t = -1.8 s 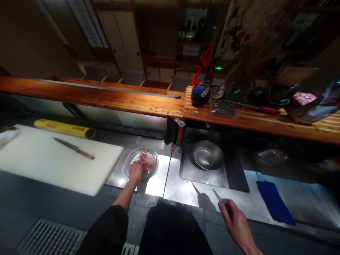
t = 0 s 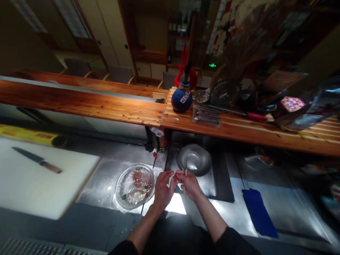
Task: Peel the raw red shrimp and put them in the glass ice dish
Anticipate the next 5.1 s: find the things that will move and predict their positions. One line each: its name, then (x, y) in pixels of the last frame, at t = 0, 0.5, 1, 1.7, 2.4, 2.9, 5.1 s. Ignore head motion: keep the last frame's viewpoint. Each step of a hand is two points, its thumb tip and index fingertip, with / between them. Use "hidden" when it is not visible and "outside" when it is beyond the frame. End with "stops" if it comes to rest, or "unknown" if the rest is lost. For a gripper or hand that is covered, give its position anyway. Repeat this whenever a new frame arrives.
small paring knife: (175, 176) (202, 177) (197, 174) (198, 173) (198, 174) (199, 174) (194, 147)
raw red shrimp: (174, 176) (191, 172) (194, 168) (195, 171) (196, 172) (196, 170) (189, 153)
left hand: (175, 178)/(177, 175) (188, 166)/(189, 165) (195, 166)/(196, 163) (197, 168)/(199, 166) (198, 168)/(200, 167) (197, 165)/(198, 165) (192, 151)/(192, 153)

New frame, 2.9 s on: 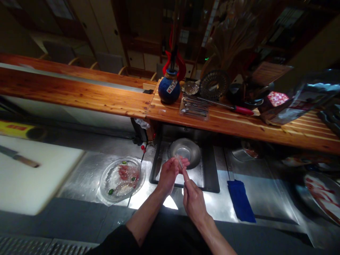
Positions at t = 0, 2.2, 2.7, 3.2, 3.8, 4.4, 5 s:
small paring knife: (182, 166) (183, 141) (182, 144) (184, 143) (178, 148) (187, 148) (187, 149)
raw red shrimp: (179, 163) (178, 147) (179, 147) (174, 146) (175, 144) (170, 144) (175, 145)
left hand: (180, 158)/(182, 158) (180, 145)/(180, 147) (181, 147)/(181, 148) (175, 146)/(176, 144) (176, 146)/(176, 145) (171, 145)/(171, 142) (179, 149)/(177, 143)
right hand: (187, 187)/(184, 170) (181, 144)/(179, 144) (183, 146)/(182, 148) (181, 138)/(183, 141) (177, 147)/(174, 148) (186, 142)/(186, 144) (183, 144)/(184, 145)

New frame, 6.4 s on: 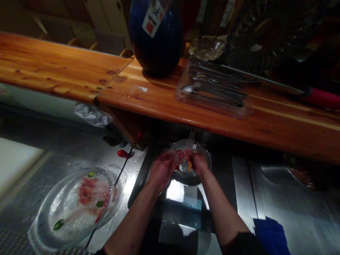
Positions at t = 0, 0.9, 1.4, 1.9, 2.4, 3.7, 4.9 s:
small paring knife: (191, 161) (188, 173) (200, 195) (175, 213) (154, 221) (203, 199) (197, 196)
raw red shrimp: (174, 156) (180, 154) (171, 160) (58, 214) hidden (73, 217) (73, 217)
raw red shrimp: hidden hidden hidden hidden hidden (187, 197) (192, 189)
left hand: (178, 156)/(179, 151) (185, 155)/(185, 149) (178, 162)/(179, 159) (57, 219)/(54, 205) (63, 222)/(71, 223) (182, 184)/(186, 184) (195, 187)/(200, 187)
right hand: (187, 150)/(186, 150) (196, 192)/(189, 172) (203, 208)/(203, 193) (174, 231)/(176, 212) (157, 242)/(158, 221) (195, 210)/(198, 206) (205, 229)/(200, 194)

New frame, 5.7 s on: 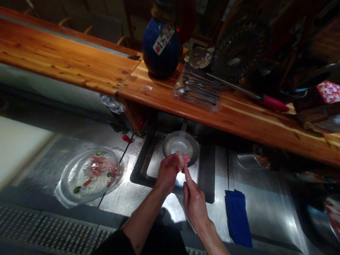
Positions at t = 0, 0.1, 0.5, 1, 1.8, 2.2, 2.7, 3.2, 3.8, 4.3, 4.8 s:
small paring knife: (184, 166) (184, 168) (196, 178) (188, 174) (193, 164) (192, 160) (185, 160) (200, 158) (179, 149) (173, 160) (190, 157)
raw red shrimp: (181, 159) (180, 158) (181, 158) (180, 162) (180, 161) (182, 161) (180, 161) (170, 153) (158, 151) (165, 152) (163, 155)
left hand: (183, 154)/(184, 155) (182, 154)/(183, 154) (187, 158)/(184, 153) (179, 151)/(183, 156) (181, 158)/(184, 160) (182, 158)/(185, 160) (183, 159)/(185, 159) (166, 150)/(170, 148) (166, 155)/(162, 148) (168, 160)/(169, 149) (165, 163)/(165, 150)
right hand: (186, 184)/(185, 167) (186, 186)/(185, 169) (189, 178)/(190, 175) (184, 175)/(185, 174) (188, 164)/(189, 164) (188, 163)/(190, 163) (185, 164)/(184, 164) (192, 156)/(196, 157) (178, 147)/(179, 149) (171, 161)/(170, 158) (183, 156)/(185, 164)

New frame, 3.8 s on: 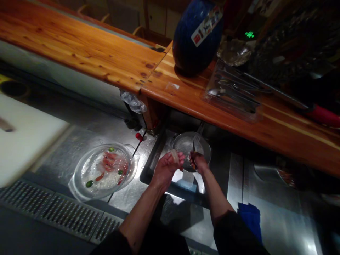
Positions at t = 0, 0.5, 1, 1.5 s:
small paring knife: (193, 153) (193, 169) (208, 166) (195, 155)
raw red shrimp: (175, 156) (184, 160) (181, 163) (180, 165)
left hand: (185, 162)/(179, 152) (188, 170)/(188, 156) (184, 173)/(184, 157) (181, 175)/(180, 158)
right hand: (191, 150)/(193, 153) (190, 171)/(189, 166) (200, 164)/(201, 172) (194, 150)/(193, 150)

